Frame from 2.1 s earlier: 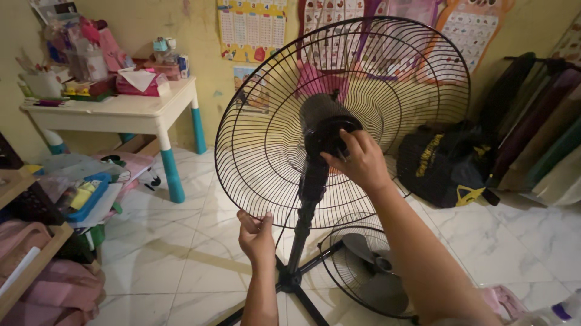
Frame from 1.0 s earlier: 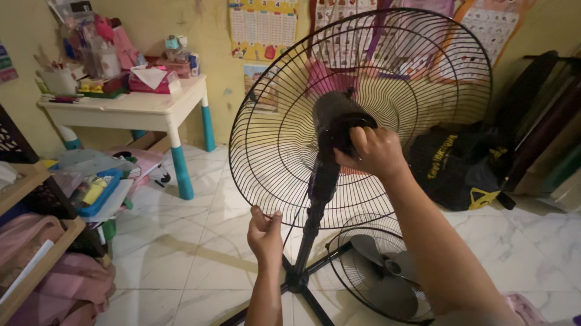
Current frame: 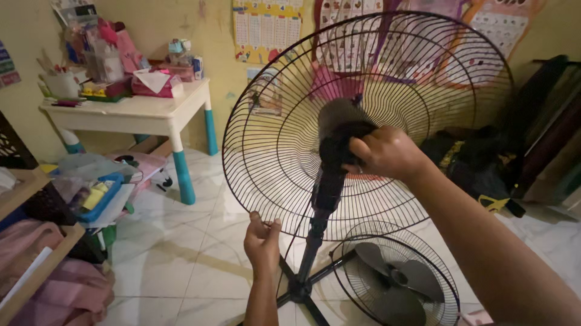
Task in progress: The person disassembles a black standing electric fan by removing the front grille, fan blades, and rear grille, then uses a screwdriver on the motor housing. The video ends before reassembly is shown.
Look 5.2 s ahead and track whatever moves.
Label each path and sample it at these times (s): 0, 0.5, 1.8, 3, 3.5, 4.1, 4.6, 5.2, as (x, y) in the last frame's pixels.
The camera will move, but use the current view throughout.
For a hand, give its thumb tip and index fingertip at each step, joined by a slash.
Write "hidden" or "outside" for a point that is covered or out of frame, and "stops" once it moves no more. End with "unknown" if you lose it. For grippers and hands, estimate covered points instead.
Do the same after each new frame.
black wire rear fan grille: (350, 141) (350, 142) (350, 141) (355, 132) (359, 133) (358, 130) (360, 129) (362, 127)
screwdriver with amber handle: (257, 221) (257, 220) (259, 218) (353, 180) (392, 186) (436, 193) (439, 199) (437, 203)
left hand: (277, 219)/(263, 214) (275, 219)/(268, 218) (277, 219)/(270, 223) (358, 203)/(356, 172) (345, 159)/(353, 131) (357, 149)/(348, 129) (360, 144)/(344, 129) (363, 137)/(338, 130)
right hand: (344, 165)/(362, 150) (343, 168)/(348, 146) (341, 162)/(360, 148) (360, 207)/(358, 187) (459, 182)/(476, 191) (435, 182)/(424, 183) (435, 186)/(423, 188) (435, 189)/(425, 190)

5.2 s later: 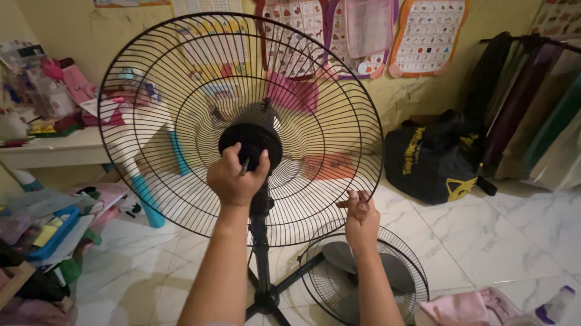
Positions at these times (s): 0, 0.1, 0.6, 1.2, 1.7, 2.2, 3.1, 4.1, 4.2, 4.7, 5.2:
screwdriver with amber handle: (360, 205) (360, 206) (357, 205) (353, 203) (354, 202) (356, 201) (358, 200) (356, 201) (357, 200) (359, 200) (365, 191)
left hand: (265, 150)/(239, 147) (264, 148)/(236, 149) (257, 145)/(233, 157) (248, 161)/(252, 144) (252, 151)/(249, 154) (261, 163)/(247, 151) (269, 172)/(251, 146) (261, 155)/(232, 159) (273, 165)/(234, 142) (260, 178)/(249, 149) (253, 178)/(261, 150)

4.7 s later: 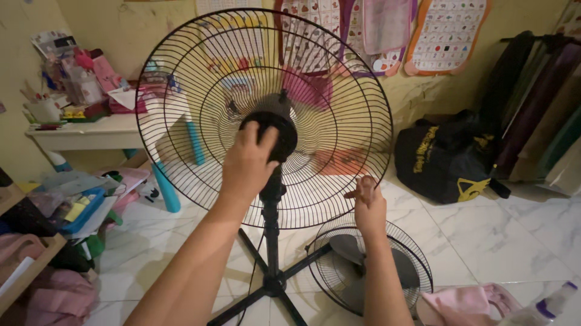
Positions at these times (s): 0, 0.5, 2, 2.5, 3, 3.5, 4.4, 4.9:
left hand: (275, 160)/(266, 132) (269, 159)/(278, 133) (291, 163)/(263, 128) (282, 161)/(258, 127) (272, 161)/(271, 130) (276, 163)/(262, 131) (256, 135)/(268, 163) (258, 160)/(250, 139)

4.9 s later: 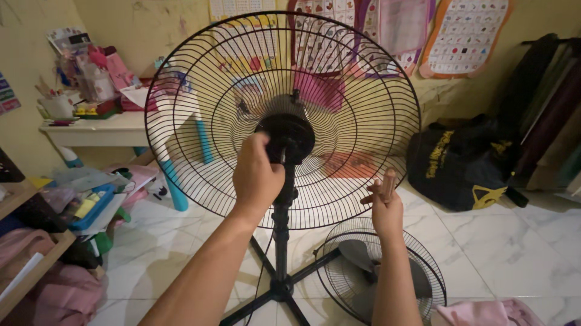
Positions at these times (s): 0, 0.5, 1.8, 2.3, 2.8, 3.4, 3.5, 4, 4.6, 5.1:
black wire rear fan grille: (283, 133) (284, 133) (284, 137) (284, 137) (284, 137) (284, 137) (284, 137) (287, 132) (282, 147) (308, 161)
black plastic grille lock nut: (281, 149) (282, 149) (342, 264) (364, 297) hidden hidden hidden hidden hidden hidden
screwdriver with amber handle: (388, 186) (387, 185) (364, 261) (364, 287) (375, 286) (386, 286) (394, 271) (422, 190) (446, 214) (522, 245)
left hand: (275, 163)/(267, 142) (297, 152)/(274, 140) (340, 280)/(332, 270) (324, 288)/(319, 274) (314, 278)/(309, 266) (300, 268)/(296, 255) (286, 256)/(277, 246) (212, 188)/(189, 182) (197, 227)/(185, 208) (193, 248)/(180, 225)
right hand: (376, 183)/(372, 188) (376, 181)/(370, 190) (348, 271)/(350, 271) (366, 306)/(372, 308) (375, 304)/(388, 311) (379, 291)/(386, 291) (382, 275)/(386, 280) (397, 187)/(393, 179) (395, 201)/(407, 185) (445, 233)/(460, 206)

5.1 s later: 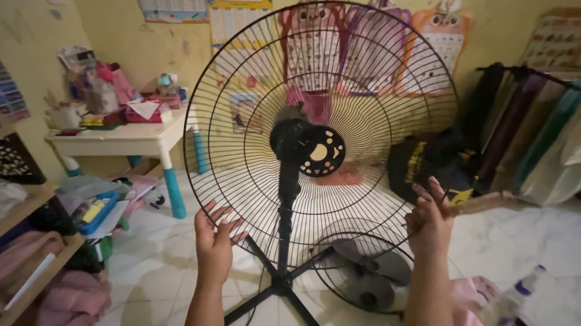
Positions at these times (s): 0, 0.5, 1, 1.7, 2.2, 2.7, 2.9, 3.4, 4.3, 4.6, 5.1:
black wire rear fan grille: (321, 147) (429, 172) (483, 242) (389, 243) (371, 230) (359, 236) (360, 235) (373, 238) stops
screwdriver with amber handle: (474, 205) outside outside (480, 259) (430, 270) (405, 292) (398, 298) (397, 295) (360, 199) (361, 193) (353, 189)
left hand: (227, 220)/(214, 202) (305, 237)/(296, 212) (358, 262)/(367, 267) (297, 260)/(301, 264) (276, 263)/(277, 266) (285, 243)/(281, 238) (287, 241)/(284, 235) (289, 242)/(287, 237) (306, 189)/(285, 176) (303, 194)/(283, 187) (304, 201)/(286, 185)
right hand: (422, 202)/(431, 182) (563, 241)/(551, 226) outside (451, 266)/(464, 267) (404, 262)/(428, 272) (386, 275)/(401, 296) (381, 279)/(391, 297) (389, 283)/(394, 294) (350, 198)/(345, 192) (350, 192)/(346, 185) (338, 183)/(340, 172)

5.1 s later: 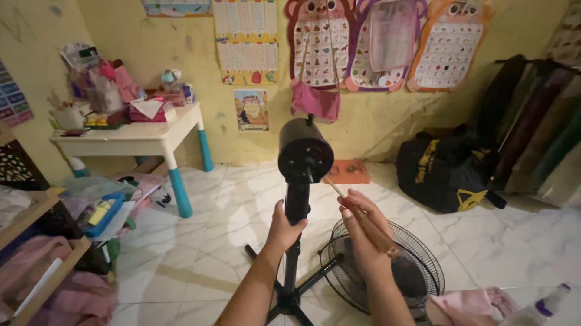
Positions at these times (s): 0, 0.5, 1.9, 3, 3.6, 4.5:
screwdriver with amber handle: (363, 220) (340, 199) (334, 187) (320, 189) (327, 175) (327, 181)
black fan stand with motor housing: (297, 201) (290, 192) (290, 192) (290, 192) (294, 199) (298, 202)
left hand: (307, 219)/(286, 200) (306, 211)/(307, 199) (304, 218)/(306, 207) (339, 218)/(320, 193) (293, 130)/(302, 122) (299, 135)/(306, 132)
right hand: (346, 212)/(348, 198) (325, 191)/(330, 182) (315, 179)/(319, 168) (347, 203)/(328, 185) (345, 189)/(338, 178) (325, 196)/(331, 173)

